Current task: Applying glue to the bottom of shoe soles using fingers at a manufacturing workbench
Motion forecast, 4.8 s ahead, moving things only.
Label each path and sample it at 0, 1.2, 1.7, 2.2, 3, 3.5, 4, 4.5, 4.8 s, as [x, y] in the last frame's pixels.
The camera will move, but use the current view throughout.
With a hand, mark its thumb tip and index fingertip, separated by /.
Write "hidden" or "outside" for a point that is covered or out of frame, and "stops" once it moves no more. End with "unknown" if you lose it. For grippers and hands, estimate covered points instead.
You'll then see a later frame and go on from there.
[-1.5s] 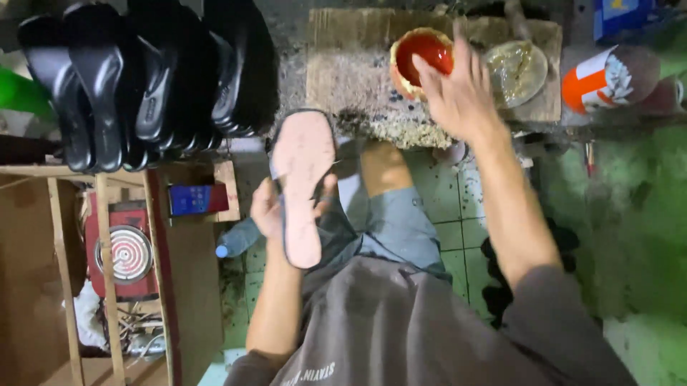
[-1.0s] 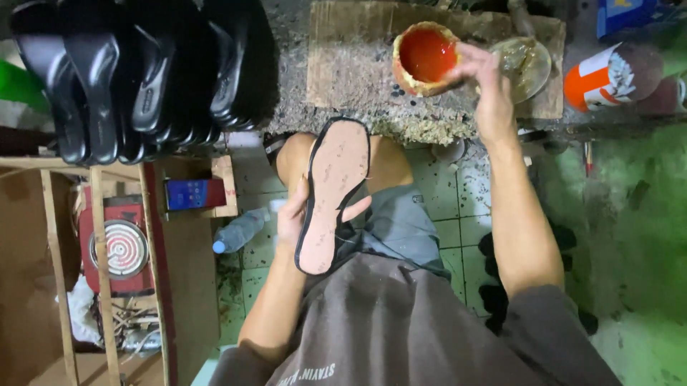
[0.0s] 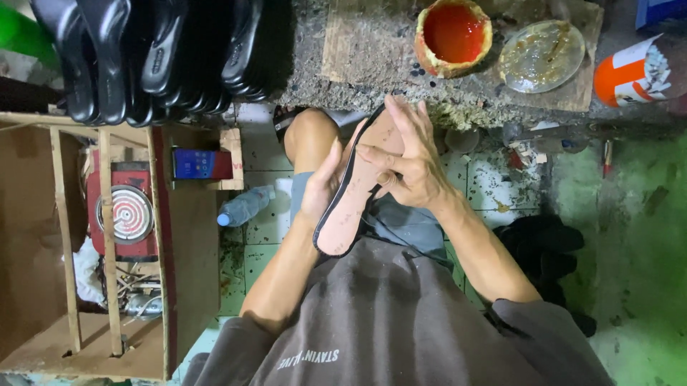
black-edged tan shoe sole: [360, 180] [362, 159] [326, 119] [325, 183] [339, 186] [341, 189] [338, 186] [334, 163] [357, 146]
left hand: [337, 141]/[372, 118] [351, 129]/[352, 102] [319, 117]/[285, 79] [318, 164]/[352, 127] [340, 172]/[370, 139] [323, 166]/[358, 129] [322, 155]/[351, 142] [308, 142]/[333, 110] [345, 132]/[354, 96]
right hand: [376, 184]/[355, 150] [356, 218]/[342, 186] [344, 223]/[373, 146] [449, 23]/[450, 17] [371, 172]/[368, 130] [368, 187]/[353, 148] [406, 134]/[408, 107] [475, 37]/[460, 41] [368, 177]/[350, 143]

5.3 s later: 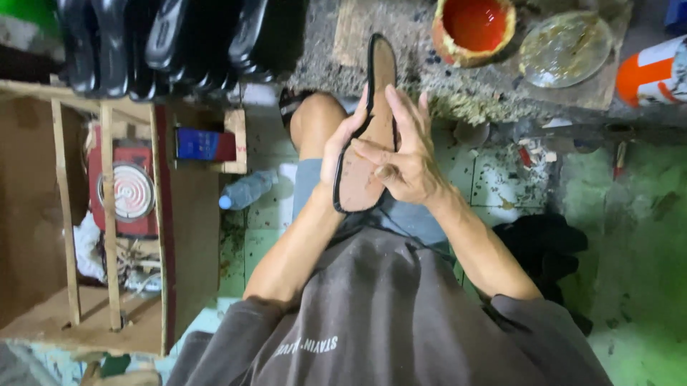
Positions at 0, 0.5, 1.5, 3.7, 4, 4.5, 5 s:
black-edged tan shoe sole: [78, 34] [78, 34] [78, 34] [78, 34] outside outside [38, 57]
left hand: [365, 122]/[371, 86] [367, 111]/[388, 89] [362, 125]/[382, 98] [101, 10]/outside [99, 17]/outside [56, 47]/outside [149, 116]/[169, 90]
right hand: [376, 174]/[352, 143] [361, 206]/[333, 177] [368, 169]/[356, 143] [421, 150]/[439, 109] [403, 172]/[415, 135] [443, 71]/[473, 18] [494, 11]/outside

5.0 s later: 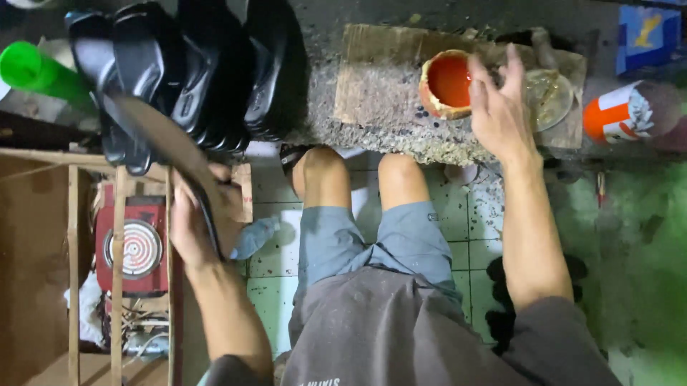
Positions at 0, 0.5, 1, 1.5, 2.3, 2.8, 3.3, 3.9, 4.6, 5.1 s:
black-edged tan shoe sole: [182, 166] [331, 208] [360, 220] [356, 229] [364, 208] [371, 187] [369, 181] [364, 177] [335, 217] [344, 216]
left hand: [186, 181]/[202, 157] [330, 232]/[327, 169] [353, 251]/[349, 173] [356, 257]/[359, 172] [335, 177]/[367, 153] [353, 172]/[350, 136] [352, 163]/[347, 133] [349, 157]/[344, 124] [296, 177]/[358, 168] [320, 210]/[357, 168]
right hand: [472, 78]/[488, 50] [499, 81]/[469, 107] [388, 227]/[366, 190] [380, 216]/[356, 181] [378, 224]/[355, 196] [377, 233]/[359, 205] [373, 224]/[368, 207] [368, 250]/[356, 222] [401, 182]/[392, 134] [478, 92]/[474, 74]

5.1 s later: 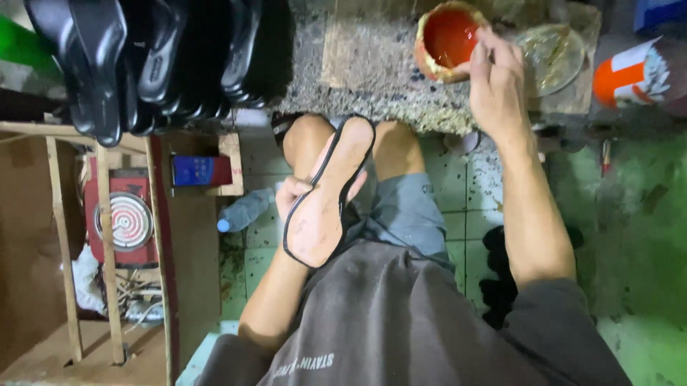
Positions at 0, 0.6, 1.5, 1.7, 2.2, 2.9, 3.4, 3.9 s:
black-edged tan shoe sole: [328, 193] [350, 201] [348, 194] [343, 187] [338, 171] [356, 166] [347, 155] [349, 171]
left hand: [304, 186]/[344, 140] [319, 185]/[362, 149] [336, 168]/[356, 135] [325, 159]/[369, 138] [324, 145]/[358, 127] [346, 129]/[378, 118] [337, 133]/[376, 122] [334, 149]/[361, 138]
right hand: [478, 53]/[474, 31] [372, 180]/[368, 138] [381, 195]/[368, 170] [443, 39]/[461, 15] [407, 164]/[385, 147] [355, 225]/[332, 188] [360, 236]/[336, 201] [344, 216]/[338, 199]

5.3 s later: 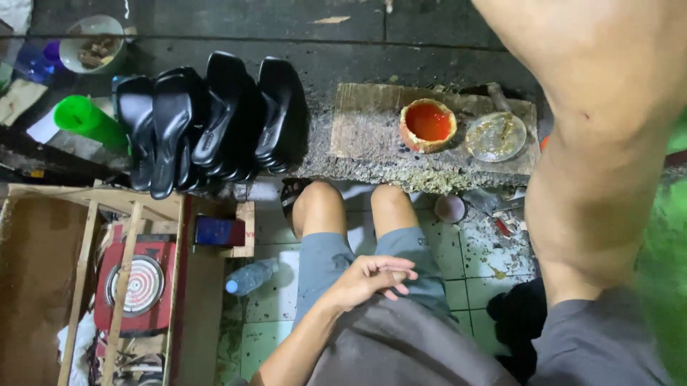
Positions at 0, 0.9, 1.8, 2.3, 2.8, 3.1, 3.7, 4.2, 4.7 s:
black-edged tan shoe sole: [279, 109] [309, 92] [372, 196] [383, 202] [375, 188] [378, 192] [367, 193] [345, 161] [355, 219]
left hand: [402, 277]/[413, 265] [302, 152]/[279, 112] [343, 217]/[353, 190] [360, 219]/[366, 188] [331, 187]/[368, 181] [338, 184]/[366, 170] [350, 190]/[357, 171] [329, 188]/[310, 161] [334, 219]/[355, 193]
right hand: [523, 7]/[617, 71] [414, 199]/[432, 170] [405, 225]/[385, 212] [382, 219]/[367, 190] [359, 253]/[351, 225] [371, 228]/[358, 201] [360, 266]/[347, 239] [351, 261]/[377, 200] [429, 113]/[432, 105]

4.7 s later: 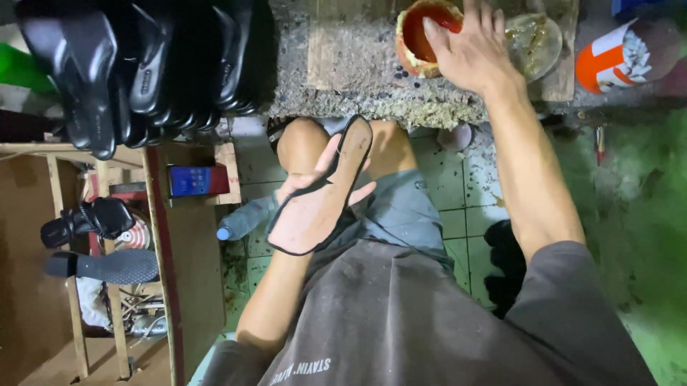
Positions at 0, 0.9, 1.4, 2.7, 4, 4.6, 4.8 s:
black-edged tan shoe sole: [325, 193] [343, 195] [341, 190] [344, 151] [347, 158] [350, 171] [355, 166]
left hand: [313, 176]/[337, 140] [319, 200]/[355, 142] [328, 182]/[363, 127] [338, 146]/[351, 115] [333, 140]/[352, 111] [343, 159]/[362, 136] [348, 161]/[372, 138]
right hand: [430, 25]/[437, 9] [378, 169]/[367, 126] [364, 194]/[346, 163] [357, 199]/[338, 179] [345, 238]/[333, 217] [359, 175]/[345, 146] [345, 212]/[335, 176]

